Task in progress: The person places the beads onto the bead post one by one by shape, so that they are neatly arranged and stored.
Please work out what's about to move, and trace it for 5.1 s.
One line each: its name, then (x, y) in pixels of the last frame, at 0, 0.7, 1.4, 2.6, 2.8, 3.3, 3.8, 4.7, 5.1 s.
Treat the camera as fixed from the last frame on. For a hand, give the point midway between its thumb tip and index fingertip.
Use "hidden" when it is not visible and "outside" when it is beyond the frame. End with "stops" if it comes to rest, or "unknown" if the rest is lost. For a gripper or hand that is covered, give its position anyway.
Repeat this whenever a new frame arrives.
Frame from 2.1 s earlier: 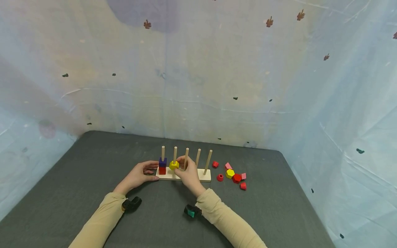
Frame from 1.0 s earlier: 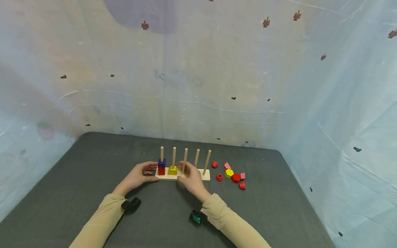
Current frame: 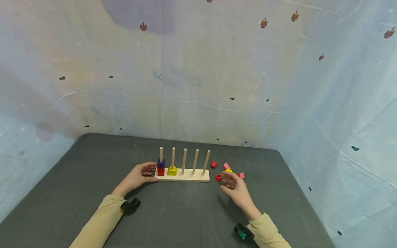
red hexagonal bead: (235, 177) (235, 177) (235, 178) (231, 180) (231, 176) (225, 159) (202, 146) (173, 145) (173, 146)
right hand: (219, 180) (235, 178) (233, 177) (229, 182) (228, 177) (222, 161) (200, 147) (169, 145) (169, 146)

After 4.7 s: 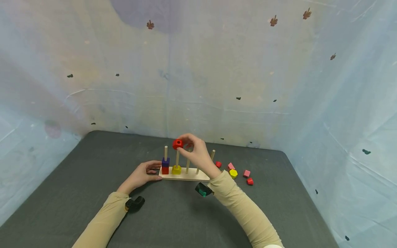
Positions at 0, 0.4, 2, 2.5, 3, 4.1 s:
red hexagonal bead: (178, 144) (178, 145) (177, 164) stops
right hand: (175, 144) (175, 145) (176, 165) (178, 165) (183, 167) (225, 167)

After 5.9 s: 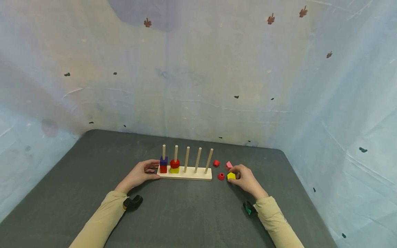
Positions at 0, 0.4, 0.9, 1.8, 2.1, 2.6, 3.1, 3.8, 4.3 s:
yellow hexagonal bead: (231, 176) (231, 177) (234, 174) (218, 148) (203, 141) (179, 142) (176, 144) (176, 151) (176, 156)
right hand: (226, 177) (226, 178) (230, 174) (215, 149) (200, 142) (175, 142) (172, 144) (173, 151) (174, 155)

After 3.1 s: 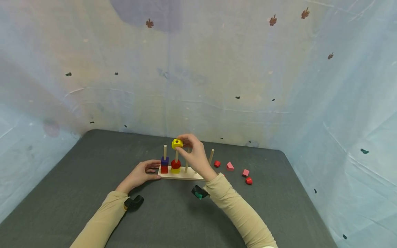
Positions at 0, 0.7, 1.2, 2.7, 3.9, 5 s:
yellow hexagonal bead: (177, 144) (178, 152) (177, 156) stops
right hand: (174, 144) (175, 151) (175, 155) (198, 171) (247, 179) (246, 181)

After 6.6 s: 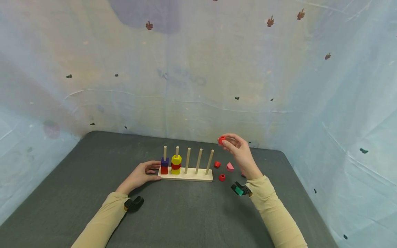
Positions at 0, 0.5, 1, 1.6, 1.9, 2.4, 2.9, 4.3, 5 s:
small red round bead: (221, 141) (199, 137) (191, 142) (191, 145) (190, 146) (190, 147) (189, 156) (186, 172) (186, 172)
right hand: (220, 139) (197, 137) (188, 143) (187, 146) (187, 147) (186, 148) (185, 155) (185, 170) (196, 171)

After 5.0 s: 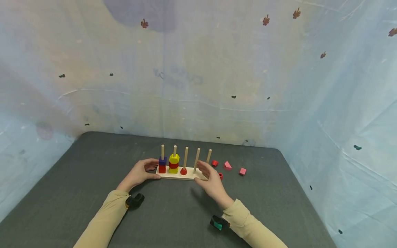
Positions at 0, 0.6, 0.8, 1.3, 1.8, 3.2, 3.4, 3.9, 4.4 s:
small red round bead: (221, 176) (221, 176) (221, 176) (219, 176) (220, 176) (208, 141) (198, 142) (188, 144) (187, 147)
right hand: (193, 170) (218, 170) (221, 171) (217, 175) (216, 176) (205, 143) (195, 144) (184, 146) (184, 147)

